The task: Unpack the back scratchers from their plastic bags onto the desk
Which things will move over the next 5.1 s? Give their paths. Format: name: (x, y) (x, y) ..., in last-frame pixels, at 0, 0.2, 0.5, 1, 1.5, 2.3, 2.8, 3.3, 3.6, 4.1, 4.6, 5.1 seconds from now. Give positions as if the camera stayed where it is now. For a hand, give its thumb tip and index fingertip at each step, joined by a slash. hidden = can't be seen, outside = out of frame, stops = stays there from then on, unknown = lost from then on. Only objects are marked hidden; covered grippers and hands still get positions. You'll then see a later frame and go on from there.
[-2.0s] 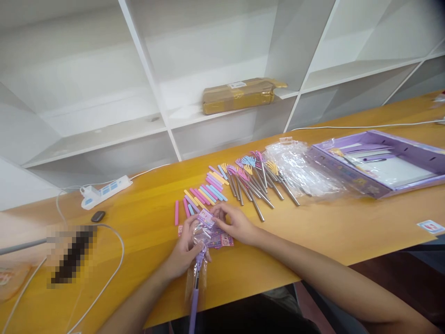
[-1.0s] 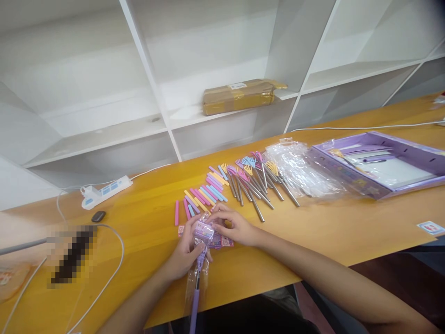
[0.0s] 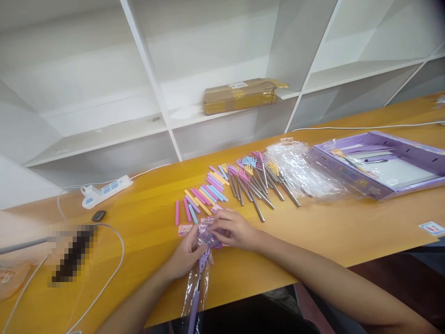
purple back scratcher in clear bag: (200, 278) (201, 280) (201, 279) (203, 254) (363, 114) hidden hidden hidden hidden hidden hidden hidden
small purple label card: (207, 238) (206, 236) (205, 232) (175, 213) (371, 72) hidden hidden hidden hidden hidden hidden hidden
left hand: (210, 243)/(211, 228) (210, 244)/(211, 229) (209, 243)/(211, 231) (186, 221)/(180, 207) (184, 220)/(187, 208) (195, 228)/(199, 223) (193, 227)/(198, 227) (177, 213)/(173, 209) (180, 216)/(176, 210) stops
right hand: (212, 233)/(208, 232) (210, 241)/(207, 239) (209, 233)/(210, 226) (209, 278)/(213, 266) (348, 139)/(351, 139) (301, 154)/(299, 153) (285, 168)/(297, 162) (286, 169)/(297, 164) (282, 171)/(298, 166) (287, 169)/(295, 163) (277, 175)/(282, 177) (281, 176)/(284, 179)

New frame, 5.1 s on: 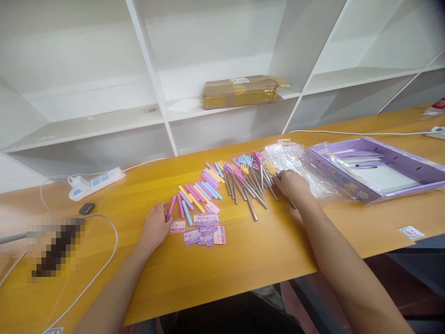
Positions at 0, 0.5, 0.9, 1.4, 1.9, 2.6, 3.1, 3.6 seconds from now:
pink handle sleeve: (171, 208) (171, 207) (168, 206) (180, 214) (189, 216) (194, 222) (196, 226) (198, 230)
telescopic back scratcher with pink claw: hidden (245, 184) (245, 183) (237, 176) (223, 196) (219, 208) (217, 213) (219, 215)
left hand: (171, 212)/(169, 204) (170, 210)/(170, 202) (167, 208)/(169, 202) (180, 216)/(184, 216) (185, 220)/(191, 216) (189, 227)/(199, 222) (192, 230)/(204, 224) (198, 234)/(206, 235)
right hand: (275, 176)/(279, 179) (270, 170)/(273, 173) (243, 183)/(251, 187) (239, 169)/(236, 176) (230, 187)/(225, 196) (216, 204)/(209, 216) (211, 213)/(202, 225) (220, 201)/(211, 221)

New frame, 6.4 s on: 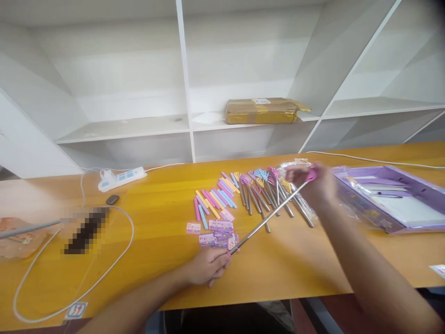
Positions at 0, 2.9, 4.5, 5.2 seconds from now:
pink handle sleeve: (224, 257) (215, 245) (224, 261) (220, 265)
telescopic back scratcher with pink claw: (273, 214) (240, 217) (329, 222) (364, 241)
left hand: (230, 254)/(221, 265) (219, 243)/(214, 259) (233, 260)/(218, 275) (230, 266)/(213, 276)
right hand: (301, 162)/(277, 181) (261, 181)/(249, 199) outside/(418, 175) unknown

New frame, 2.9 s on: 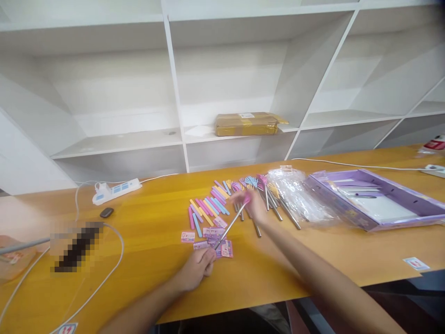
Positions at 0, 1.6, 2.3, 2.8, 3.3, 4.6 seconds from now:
pink handle sleeve: (209, 252) (218, 268) (214, 272) (210, 259) (208, 244) (186, 235)
telescopic back scratcher with pink claw: (232, 224) (310, 223) (337, 238) (224, 247) (217, 234) (194, 211)
left hand: (213, 250)/(209, 267) (226, 266)/(213, 283) (223, 272)/(208, 285) (217, 256)/(208, 271) (212, 244)/(204, 258) (189, 224)/(188, 241)
right hand: (249, 188)/(239, 206) (399, 156)/(377, 177) unknown

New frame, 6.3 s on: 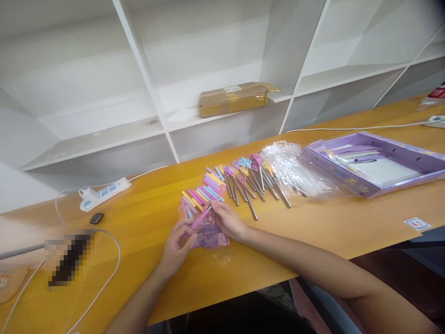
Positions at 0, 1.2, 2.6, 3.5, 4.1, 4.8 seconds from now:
pink handle sleeve: (197, 223) hidden (208, 227) (193, 226) (191, 230) (178, 221)
telescopic back scratcher with pink claw: (211, 207) (194, 226) (179, 222) (161, 219) (165, 212) (165, 201)
clear plastic bag: (214, 233) (172, 220) (172, 219) (153, 215) (170, 215) (172, 212)
left hand: (197, 236)/(196, 238) (176, 218)/(173, 217) (182, 221)/(184, 222) (181, 221)/(187, 221) (204, 239)/(208, 242) (185, 223)/(187, 233)
right hand: (212, 202)/(208, 212) (201, 228)/(207, 235) (201, 228)/(206, 232) (203, 235)/(205, 238) (199, 248)/(202, 230) (205, 248)/(196, 234)

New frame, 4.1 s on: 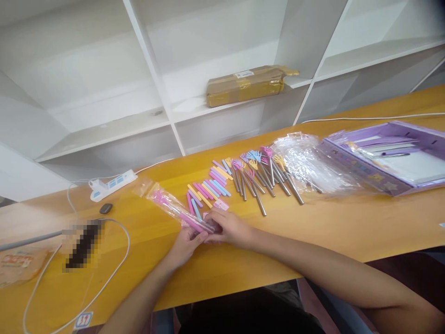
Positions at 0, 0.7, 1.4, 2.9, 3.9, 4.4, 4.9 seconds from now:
pink handle sleeve: (196, 224) (184, 214) (190, 224) (203, 230) (221, 294) (232, 296) (232, 304)
telescopic back scratcher with pink claw: (170, 205) (170, 194) (179, 201) (189, 201) (210, 247) (213, 255) (213, 258)
clear plastic bag: (175, 208) (177, 205) (183, 207) (192, 206) (214, 267) (222, 275) (221, 275)
small pink label card: hidden hidden hidden (188, 221) (188, 221) (193, 220) (198, 225)
left hand: (209, 233)/(213, 236) (190, 217)/(192, 226) (199, 223)/(201, 224) (208, 235)/(212, 238) (201, 232)/(207, 235) (200, 223)/(196, 214) (201, 223)/(199, 220)
right hand: (204, 241)/(207, 224) (210, 241)/(201, 227) (210, 239)/(207, 239) (207, 235)/(203, 229) (207, 254)/(215, 259) (211, 268)/(221, 268) (218, 216)/(219, 210)

